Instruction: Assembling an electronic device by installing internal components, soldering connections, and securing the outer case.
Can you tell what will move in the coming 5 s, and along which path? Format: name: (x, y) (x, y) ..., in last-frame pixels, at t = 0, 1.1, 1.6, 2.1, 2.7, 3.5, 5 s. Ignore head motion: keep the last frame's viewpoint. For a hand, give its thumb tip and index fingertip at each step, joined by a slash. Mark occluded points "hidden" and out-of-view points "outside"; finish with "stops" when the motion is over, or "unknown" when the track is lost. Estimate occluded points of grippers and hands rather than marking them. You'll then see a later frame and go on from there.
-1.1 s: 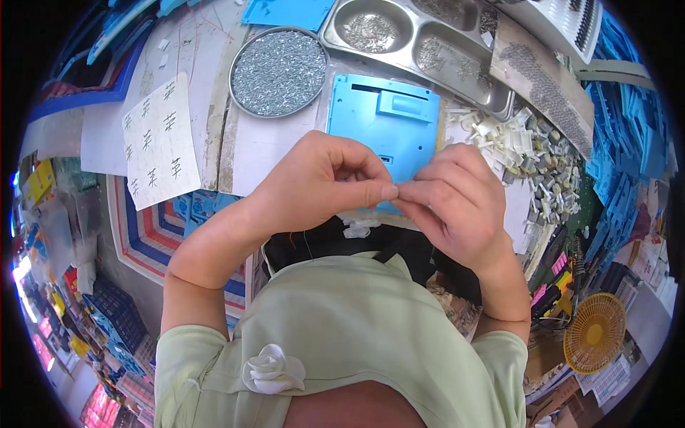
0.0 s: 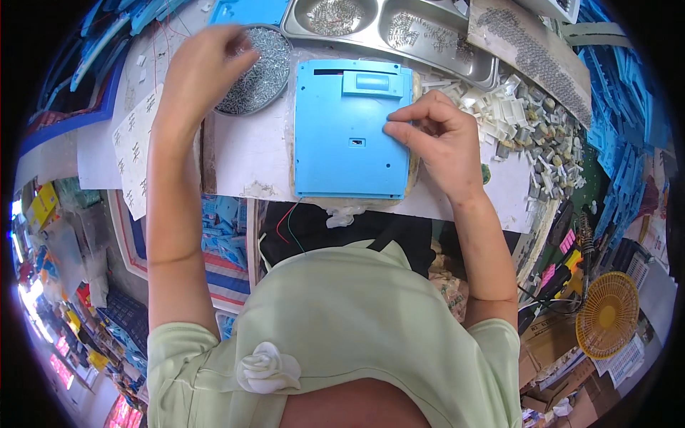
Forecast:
gray electric screwdriver: hidden hidden hidden outside (534, 232) (536, 256) (520, 161)
left hand: (250, 49)/(242, 41) (365, 177)/(381, 165) (257, 89)/(255, 75) (264, 84)/(258, 79) (369, 181)/(370, 164) (238, 52)/(237, 44) (357, 160)/(363, 150)
right hand: (389, 133)/(393, 121) (439, 170)/(444, 145) (516, 84)/(532, 66) unknown

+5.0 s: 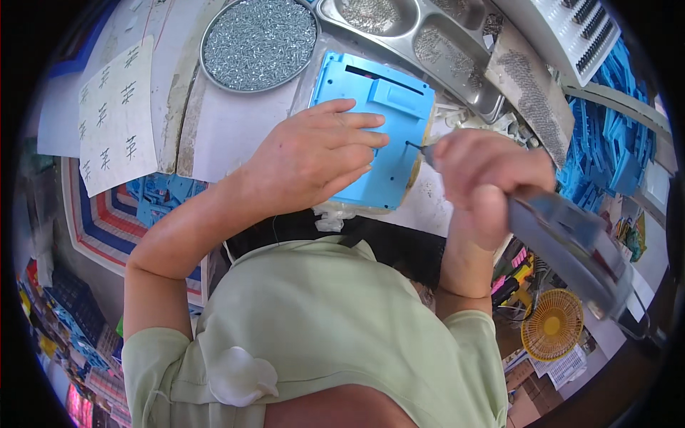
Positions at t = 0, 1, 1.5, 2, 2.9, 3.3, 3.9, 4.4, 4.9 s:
gray electric screwdriver: (544, 225) (595, 211) (563, 257) (523, 225) (457, 11) (474, 42) (480, 188) (428, 215) (408, 232)
left hand: (359, 167)/(370, 159) (360, 170)/(369, 163) (343, 167)/(350, 160) (336, 168)/(337, 160) (337, 158)/(335, 154) (336, 151)/(326, 151) (327, 136)/(322, 130) (263, 64)/(254, 55) (271, 63)/(260, 58)
right hand: (463, 195)/(486, 184) (611, 245)/(605, 173) (548, 352)/(563, 264) (503, 287)/(492, 180) outside/(357, 1) (324, 34)/(355, 35) (454, 217)/(406, 105) (329, 241)/(362, 143) (260, 206)/(288, 172)

